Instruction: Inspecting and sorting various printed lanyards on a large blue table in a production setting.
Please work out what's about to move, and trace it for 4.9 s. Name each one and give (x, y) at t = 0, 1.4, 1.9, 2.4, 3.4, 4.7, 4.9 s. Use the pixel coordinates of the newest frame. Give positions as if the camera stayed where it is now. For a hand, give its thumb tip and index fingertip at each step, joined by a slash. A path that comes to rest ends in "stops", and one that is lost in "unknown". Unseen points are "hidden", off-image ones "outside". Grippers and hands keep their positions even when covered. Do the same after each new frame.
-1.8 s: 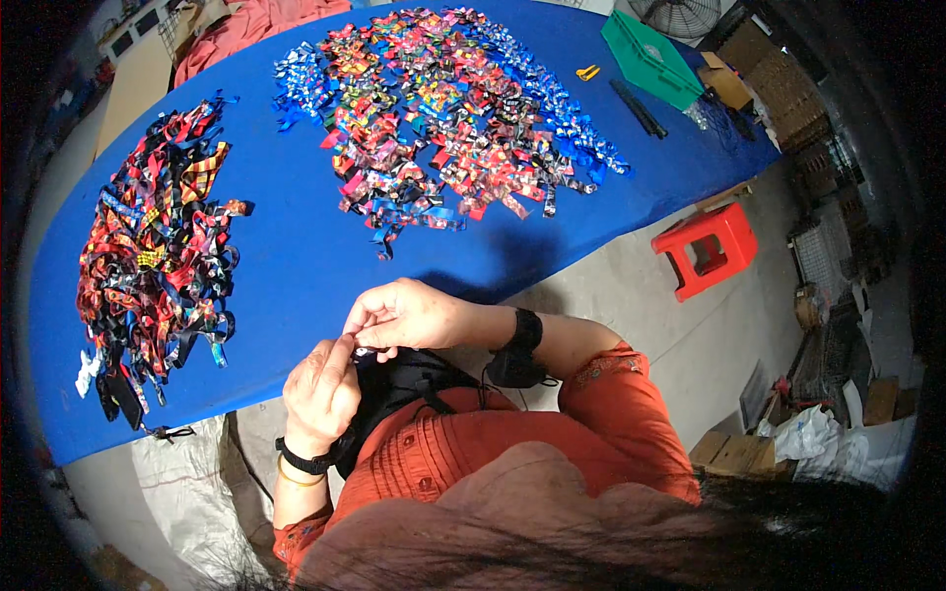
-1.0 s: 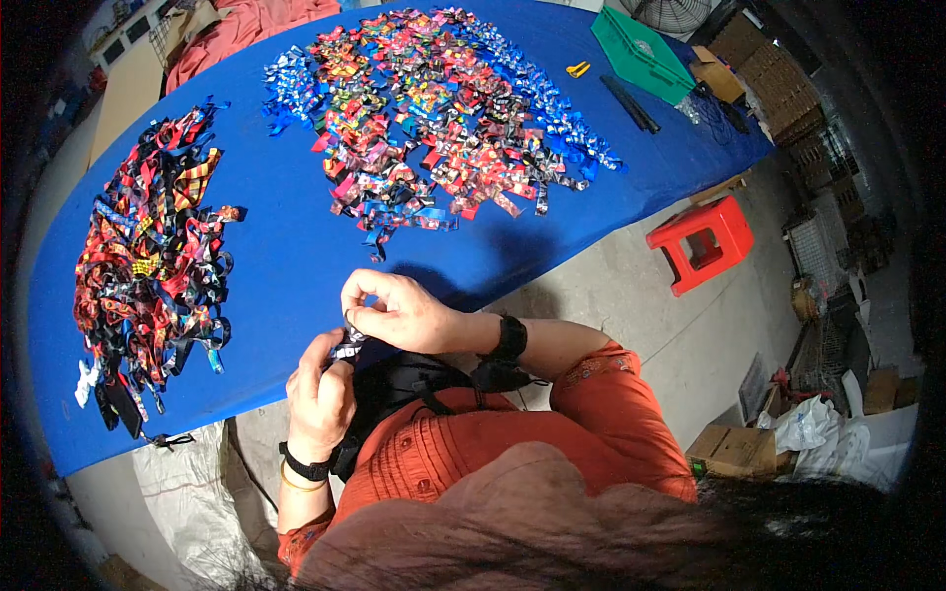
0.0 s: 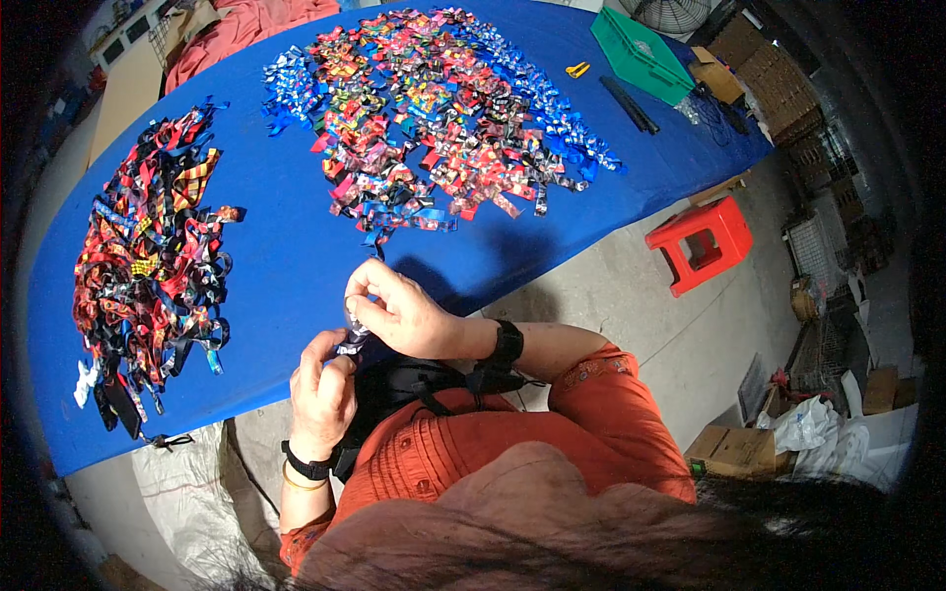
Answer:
black and red lettered lanyard bow: (352, 341) (348, 323) (363, 327) (349, 320) (343, 320) stops
left hand: (345, 369)/(346, 363) (339, 334)/(334, 310) (356, 337)/(361, 331) (344, 333)/(350, 329) (330, 330)/(327, 335) (314, 329)/(319, 311) (316, 327)/(321, 315)
right hand: (351, 307)/(356, 300) (354, 301)/(350, 287) (355, 306)/(350, 291) (354, 309)/(348, 310) (352, 292)/(352, 295) (356, 320)/(340, 311) (353, 306)/(349, 298)

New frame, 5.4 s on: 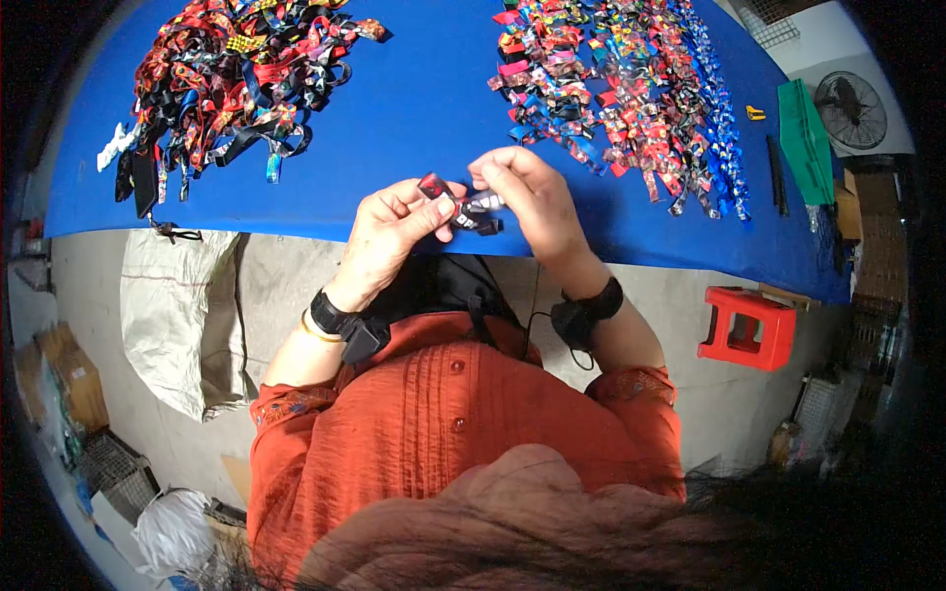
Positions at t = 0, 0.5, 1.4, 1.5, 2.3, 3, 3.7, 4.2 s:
black and red lettered lanyard bow: (463, 208) (463, 222) (444, 192) (445, 192) (471, 186) (465, 186) (453, 221) (450, 221)
left hand: (449, 203)/(461, 192) (452, 210)/(454, 219) (429, 183)/(439, 180) (428, 183)/(438, 180) (453, 177)/(452, 182) (423, 178)/(436, 154) (425, 207)/(430, 200) (418, 199)/(428, 203)
right hand: (483, 170)/(475, 175) (454, 190)/(453, 191) (460, 223)/(465, 234) (460, 223)/(465, 236) (496, 179)/(483, 173) (491, 173)/(481, 174) (478, 207)/(468, 186) (482, 203)/(462, 189)

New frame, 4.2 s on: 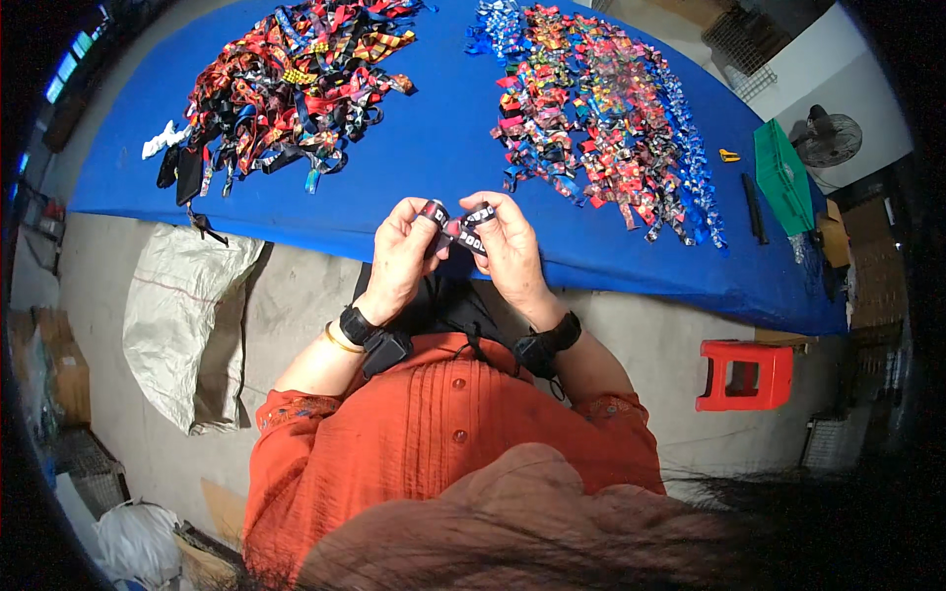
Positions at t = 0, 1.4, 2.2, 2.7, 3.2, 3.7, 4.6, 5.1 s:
left hand: (431, 208)/(438, 214) (427, 207)/(444, 220) (438, 209)/(449, 228) (436, 207)/(443, 228) (437, 213)/(456, 234) (439, 213)/(461, 239) (445, 202)/(445, 231) (448, 210)/(448, 229)
right hand: (481, 210)/(466, 202) (464, 211)/(457, 202) (474, 215)/(458, 202) (479, 219)/(464, 207) (483, 218)/(465, 211) (479, 221)/(461, 217) (460, 226)/(460, 221) (465, 223)/(463, 224)

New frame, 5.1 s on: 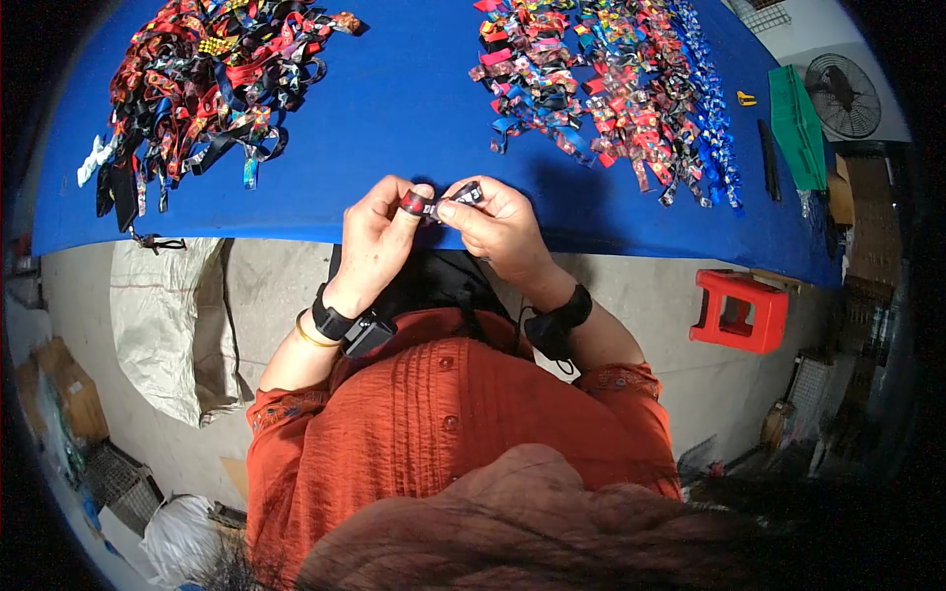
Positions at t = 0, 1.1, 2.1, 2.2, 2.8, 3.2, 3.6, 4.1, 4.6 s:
black and red lettered lanyard bow: (435, 207) (448, 206) (457, 196) (457, 199) (465, 192) (533, 177) (565, 181) stops
left hand: (422, 190)/(425, 211) (438, 201)/(446, 205) (449, 196)/(457, 197) (451, 202)/(457, 207) (461, 206)/(454, 221) (452, 183)/(456, 178) (581, 509)/(566, 459) (401, 360)/(449, 331) (364, 303)/(420, 233)
right hand: (446, 206)/(443, 205) (461, 201)/(460, 206) (476, 187)/(468, 191) (477, 185)/(469, 191) (479, 199)/(471, 193) (549, 190)/(541, 189) (574, 193)/(570, 189) stops

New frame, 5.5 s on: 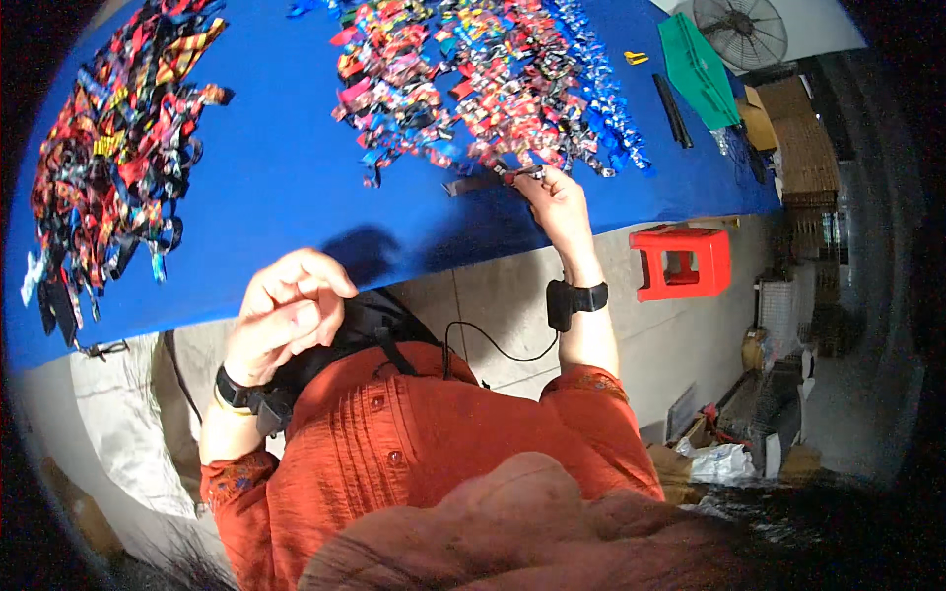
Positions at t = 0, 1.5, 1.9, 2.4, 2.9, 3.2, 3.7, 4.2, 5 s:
black and red lettered lanyard bow: (501, 176) (533, 154) (509, 152) (521, 149) (528, 153) (486, 156) stops
left hand: (309, 313)/(345, 284) (352, 280)/(364, 273) (350, 284)/(359, 277) (346, 284)/(355, 278) (341, 281)/(351, 274) (329, 279)/(337, 273) (255, 239)/(254, 247) (219, 251)/(223, 255) (240, 256)/(243, 251)
right hand: (517, 180)/(515, 179) (537, 158)/(547, 143) (506, 150)/(513, 146) (540, 149)/(539, 143) (526, 182)/(531, 173) (517, 189)/(540, 169) (476, 219)/(487, 221) (441, 215)/(464, 224) (461, 206)/(480, 229)

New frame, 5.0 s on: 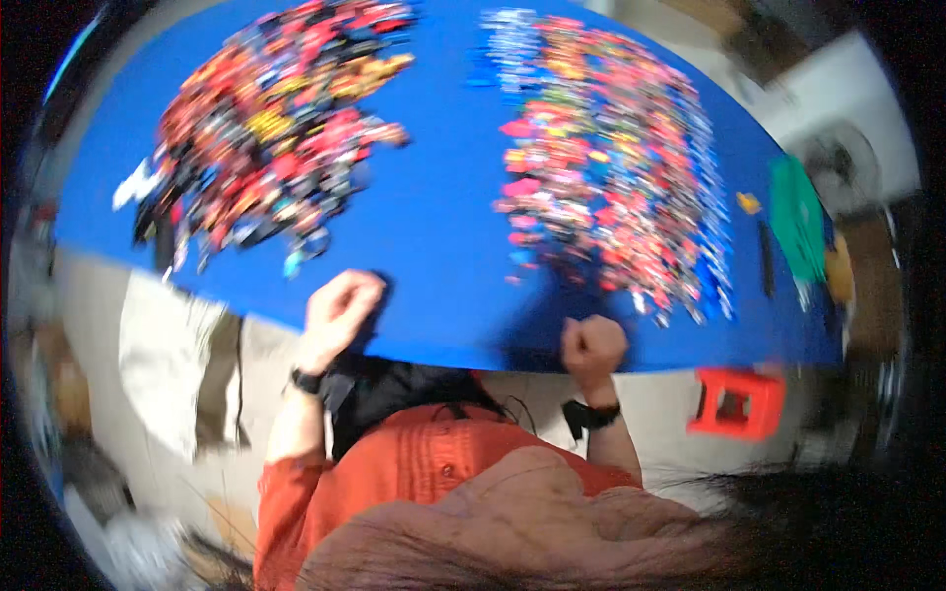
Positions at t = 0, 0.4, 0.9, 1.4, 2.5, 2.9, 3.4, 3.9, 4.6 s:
multicolored patterned lanyard: (306, 239) (306, 239) (306, 239) (306, 239) (297, 219) (310, 223) (317, 220) (319, 221) (339, 237)
left hand: (372, 294)/(374, 290) (381, 302)/(387, 298) (385, 301)/(390, 299) (378, 297)/(386, 293) (315, 258)/(314, 242) (345, 263)/(341, 239) (358, 275)/(357, 252) (359, 279)/(363, 260) (412, 300)/(417, 275)
right hand: (571, 319)/(581, 343) (585, 317)/(596, 342) (596, 319)/(602, 340) (595, 315)/(602, 336) (589, 313)/(596, 337) unknown

